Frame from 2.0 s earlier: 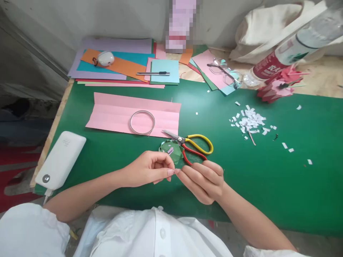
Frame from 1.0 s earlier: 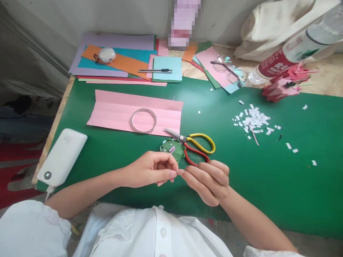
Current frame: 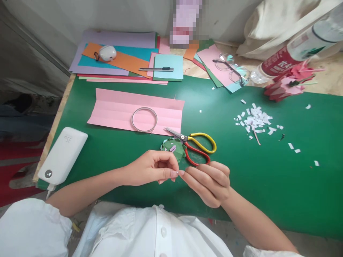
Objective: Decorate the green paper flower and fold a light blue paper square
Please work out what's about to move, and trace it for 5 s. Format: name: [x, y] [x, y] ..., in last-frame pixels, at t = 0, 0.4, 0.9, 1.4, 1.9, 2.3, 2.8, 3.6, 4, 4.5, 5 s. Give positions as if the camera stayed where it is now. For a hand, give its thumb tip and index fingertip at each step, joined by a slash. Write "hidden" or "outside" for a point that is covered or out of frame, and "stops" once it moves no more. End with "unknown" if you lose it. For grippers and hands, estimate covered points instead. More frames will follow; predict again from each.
left hand: [180, 174]/[174, 174] [180, 176]/[174, 175] [180, 175]/[175, 174] [180, 174]/[174, 174] [180, 173]/[174, 174] [180, 171]/[175, 174] [180, 174]/[175, 174] [181, 172]/[173, 172] [179, 169]/[174, 171] [179, 167]/[171, 170] [177, 171]/[171, 173]
right hand: [187, 177]/[182, 174] [186, 175]/[181, 172] [185, 174]/[180, 172] [187, 175]/[180, 171] [185, 174]/[181, 173] [184, 174]/[180, 173] [182, 172]/[182, 173] [181, 169]/[183, 173] [181, 166]/[182, 170] [180, 170]/[179, 169] [179, 165]/[179, 168]

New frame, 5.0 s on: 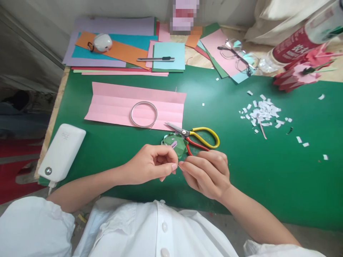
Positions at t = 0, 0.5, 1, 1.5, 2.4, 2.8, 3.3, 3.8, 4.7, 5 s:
tiny pink paper piece: [178, 165] [170, 152] [169, 152] [172, 162] [180, 171] stops
left hand: [178, 168]/[172, 169] [172, 151]/[168, 154] [172, 150]/[166, 154] [173, 160]/[168, 163] [178, 171]/[176, 174] [177, 170]/[175, 172] [176, 166]/[176, 170] [177, 168]/[176, 173] stops
right hand: [181, 161]/[181, 164] [179, 168]/[181, 172] [173, 164]/[171, 165] [174, 168]/[175, 172] [181, 167]/[184, 172] [183, 168]/[182, 172] [184, 166]/[184, 173] [184, 168]/[184, 175] stops

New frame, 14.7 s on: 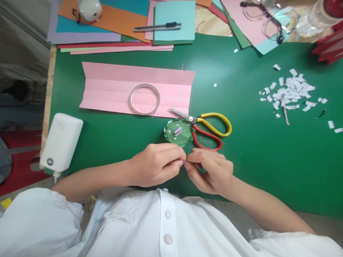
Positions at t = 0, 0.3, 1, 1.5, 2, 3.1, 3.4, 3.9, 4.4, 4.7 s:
left hand: [179, 160]/[180, 168] [181, 158]/[179, 166] [183, 162]/[181, 168] [183, 162]/[181, 170] [184, 162]/[181, 168] [182, 161]/[181, 165] [184, 165]/[181, 166] stops

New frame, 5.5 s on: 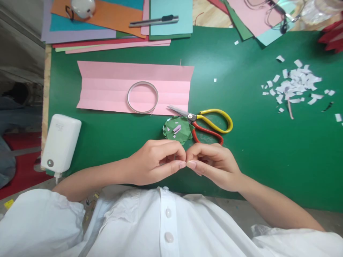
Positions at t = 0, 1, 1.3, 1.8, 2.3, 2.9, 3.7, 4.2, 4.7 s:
green paper flower: [177, 129] [177, 129] [177, 129] [177, 129] [177, 129] [177, 133] [177, 134] [163, 114] [160, 111]
tiny pink paper piece: [186, 163] [187, 166] [187, 166] [191, 155] [186, 137] [183, 136] [184, 135] [169, 114] [166, 112]
left hand: [185, 163]/[180, 166] [186, 164]/[184, 167] [186, 164]/[183, 167] [179, 166]/[180, 171] [181, 159]/[175, 155] [175, 139]/[184, 120] [174, 138]/[183, 122] [174, 130]/[155, 100] [168, 123]/[156, 97]
right hand: [187, 161]/[190, 168] [187, 165]/[187, 167] [187, 164]/[188, 168] [190, 152]/[193, 156] [187, 134]/[188, 135] [186, 133]/[186, 134] [188, 134]/[187, 135] [174, 163]/[176, 161] [174, 148]/[176, 147]

